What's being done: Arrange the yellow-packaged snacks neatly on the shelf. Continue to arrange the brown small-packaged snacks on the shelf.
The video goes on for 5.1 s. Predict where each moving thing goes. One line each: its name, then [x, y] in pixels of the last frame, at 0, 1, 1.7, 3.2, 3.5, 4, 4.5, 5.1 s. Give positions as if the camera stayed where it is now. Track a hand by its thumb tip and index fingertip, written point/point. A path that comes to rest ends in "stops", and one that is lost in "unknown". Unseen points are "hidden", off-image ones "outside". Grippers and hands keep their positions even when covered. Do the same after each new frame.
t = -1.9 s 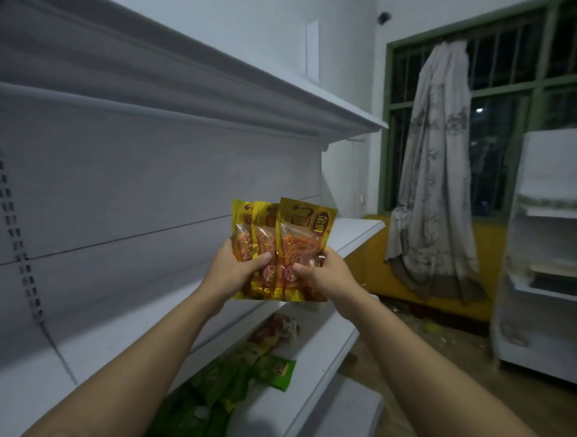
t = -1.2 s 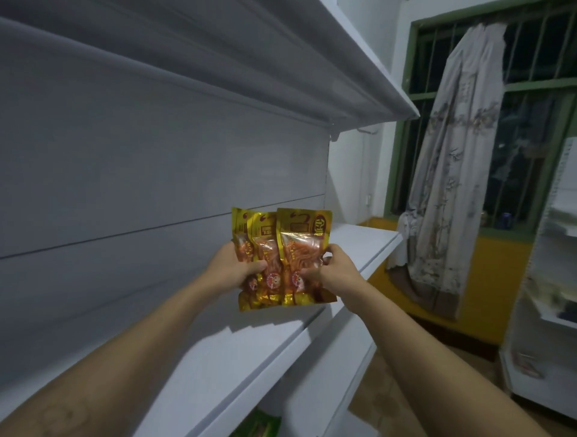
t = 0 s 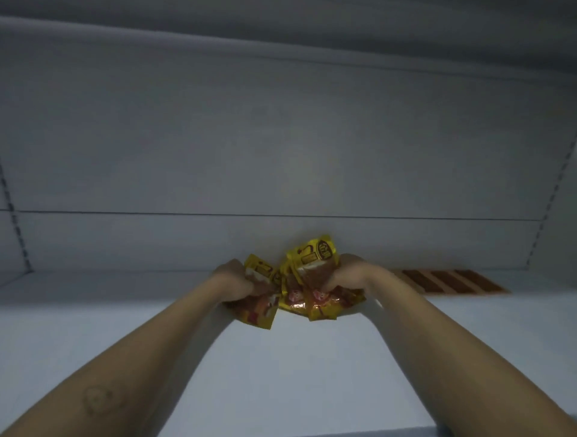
yellow snack packet: [256, 294] [250, 286] [247, 282] [301, 273] [301, 273] hidden hidden hidden
yellow snack packet: [312, 278] [310, 282] [308, 276] [325, 297] hidden hidden hidden hidden
yellow snack packet: [344, 296] [345, 280] [357, 287] [357, 287] hidden hidden hidden hidden
left hand: [274, 288]/[247, 279] [298, 292]/[301, 275] [271, 291]/[260, 291] [66, 283]/[68, 238] outside unknown
right hand: [322, 295]/[322, 286] [336, 290]/[330, 277] [299, 294]/[289, 278] [110, 277]/[135, 227] outside unknown

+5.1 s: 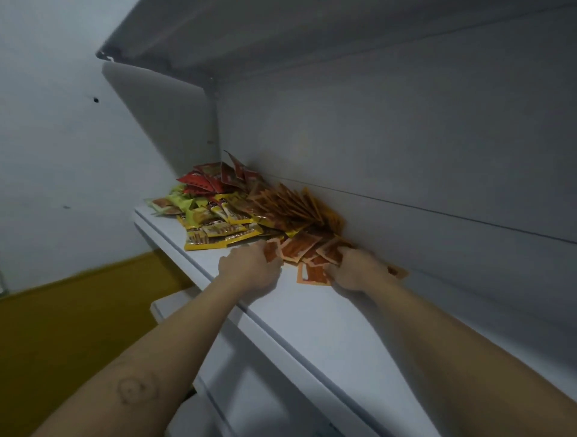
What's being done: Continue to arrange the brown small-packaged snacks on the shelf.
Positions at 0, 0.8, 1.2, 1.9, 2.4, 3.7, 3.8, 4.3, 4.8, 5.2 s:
stack of small brown snack packets: [293, 247] [313, 257] [326, 264] [322, 242] [319, 251] [316, 256] [319, 259] [318, 264] [308, 258] [307, 258]
small bunch of brown snack packets: [347, 253] [370, 260] [381, 268] [411, 273] [413, 281] [367, 263] [371, 262] [370, 266] [351, 265] [356, 266]
left hand: [283, 257]/[267, 245] [306, 261]/[304, 243] [304, 266]/[308, 234] [300, 243]/[295, 244] [302, 250]/[294, 246] [302, 251]/[293, 247] [305, 253]/[298, 247] [306, 267]/[302, 245] [300, 265]/[288, 217] [301, 262]/[297, 229]
right hand: [324, 263]/[340, 248] [335, 266]/[340, 264] [340, 273]/[347, 251] [372, 263]/[378, 272] [376, 270]/[386, 280] [333, 249]/[337, 251] [335, 246]/[339, 249] [326, 245]/[336, 241] [302, 252]/[307, 244] [301, 250]/[309, 241]

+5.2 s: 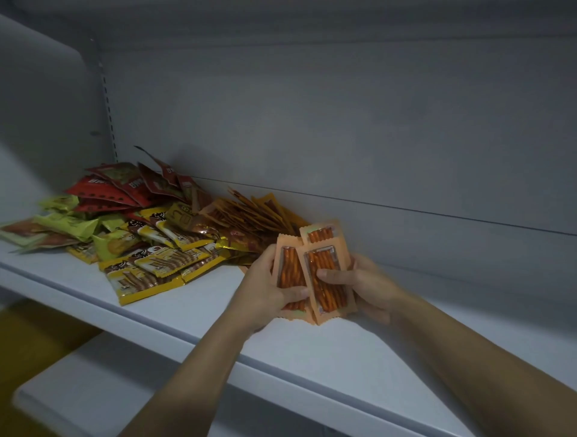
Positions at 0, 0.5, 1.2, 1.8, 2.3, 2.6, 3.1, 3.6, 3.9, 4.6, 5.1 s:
stack of small brown snack packets: [293, 278] [288, 274] [294, 272] [272, 264] [256, 258] [284, 262] [293, 257] [307, 267] [302, 267] [372, 247] [538, 277]
small bunch of brown snack packets: [328, 273] [328, 270] [342, 273] [360, 264] [354, 254] [331, 268] [346, 254] [314, 269] [308, 272] [387, 247] [570, 283]
left hand: [314, 288]/[300, 248] [313, 287]/[297, 252] [313, 287]/[304, 254] [291, 269]/[281, 246] [269, 254]/[260, 240] [284, 250]/[291, 240] [293, 279]/[290, 246] [319, 284]/[299, 242] [311, 295]/[297, 243] [387, 256]/[361, 229] [556, 291]/[519, 255]
right hand: [315, 274]/[308, 259] [316, 274]/[309, 255] [327, 268]/[315, 257] [340, 252]/[344, 246] [343, 240]/[338, 232] [313, 258]/[311, 247] [338, 251]/[335, 239] [300, 282]/[293, 254] [296, 267]/[290, 249] [379, 227]/[359, 236] [549, 277]/[534, 264]

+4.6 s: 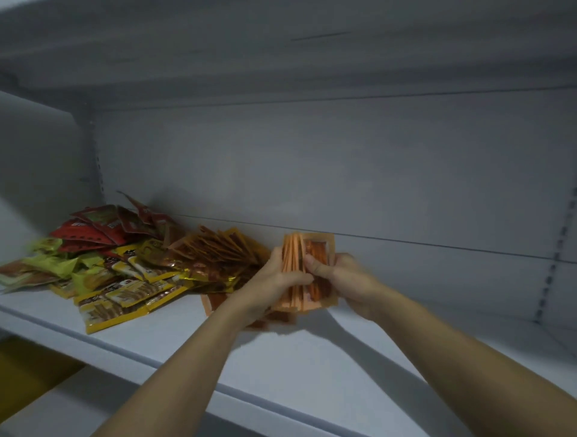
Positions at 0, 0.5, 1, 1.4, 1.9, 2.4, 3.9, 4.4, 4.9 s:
stack of small brown snack packets: [305, 271] [451, 292] [457, 301] [458, 303] [453, 306] [453, 302] [459, 299] outside hidden
small bunch of brown snack packets: [317, 271] [476, 296] [515, 310] [503, 312] [502, 311] [504, 312] [513, 310] outside hidden
left hand: [315, 279]/[301, 256] [462, 303]/[439, 273] [470, 307]/[460, 284] [478, 316]/[454, 295] [463, 309]/[449, 286] [462, 307]/[449, 283] [457, 308]/[452, 300] outside unknown
right hand: [303, 255]/[297, 263] [456, 291]/[449, 280] [493, 308]/[491, 292] [483, 317]/[481, 294] [487, 321]/[486, 298] [492, 319]/[490, 298] [501, 322]/[515, 310] outside unknown

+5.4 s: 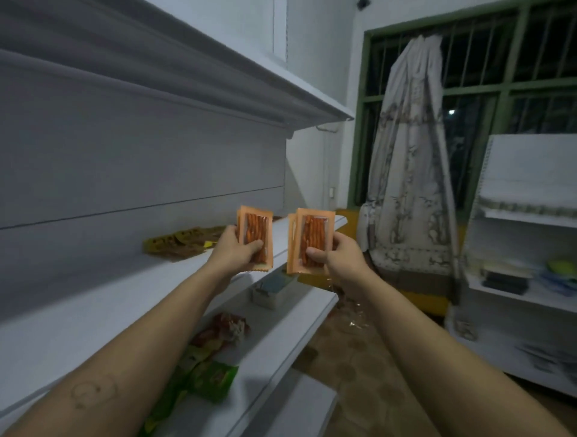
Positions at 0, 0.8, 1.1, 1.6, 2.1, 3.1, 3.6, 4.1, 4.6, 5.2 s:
stack of small brown snack packets: [256, 238] [267, 204] [268, 191] [261, 191] [245, 207] [263, 211] [259, 211] [257, 211] [267, 211] [268, 213]
small bunch of brown snack packets: [311, 241] [277, 201] hidden hidden hidden hidden hidden hidden hidden hidden
small brown snack packet: hidden [279, 194] [279, 181] [284, 185] [268, 226] [272, 232] stops
small brown snack packet: hidden hidden hidden hidden hidden hidden [279, 214] [278, 226] stops
left hand: [259, 240]/[250, 232] [265, 190]/[279, 199] [276, 186]/[276, 189] [264, 188]/[260, 189] [248, 202]/[240, 205] [263, 206]/[263, 208] [260, 207]/[261, 208] [259, 206]/[258, 207] [270, 206]/[267, 207] [273, 210]/[271, 209]
right hand: [307, 249]/[309, 237] [277, 198]/[277, 197] [277, 185]/[278, 186] [282, 189]/[283, 189] [269, 231]/[262, 225] [270, 202]/[266, 207] [273, 211]/[273, 210] [269, 224]/[271, 221] [273, 202]/[270, 208] [283, 214]/[283, 214]

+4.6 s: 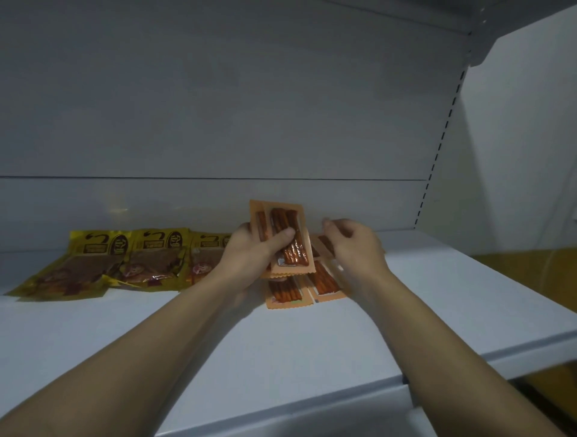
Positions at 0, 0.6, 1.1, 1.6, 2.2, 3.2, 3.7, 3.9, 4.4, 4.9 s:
stack of small brown snack packets: [282, 238] [285, 243] [290, 243] [309, 241] [312, 246] [311, 242] [273, 277] [224, 296] [214, 307] [216, 308]
small brown snack packet: hidden [358, 262] [351, 271] stops
small brown snack packet: hidden hidden hidden [323, 239] [387, 261] [392, 272] [396, 279] stops
small brown snack packet: hidden hidden hidden hidden hidden hidden [318, 271] [318, 338] [299, 343] [303, 343]
left hand: [292, 228]/[288, 227] [299, 240]/[299, 235] [305, 241]/[300, 237] [322, 224]/[322, 231] [328, 251]/[321, 245] [328, 248]/[317, 242] [276, 286]/[273, 260] [229, 304]/[219, 281] [222, 307]/[201, 287] [238, 312]/[216, 279]
right hand: [324, 216]/[319, 227] [358, 248]/[359, 249] [357, 252]/[367, 261] [316, 237]/[322, 224] [396, 249]/[396, 249] [360, 234]/[357, 244] [317, 255]/[325, 252] [312, 309]/[321, 293] [303, 312]/[311, 316] [278, 276]/[281, 286]

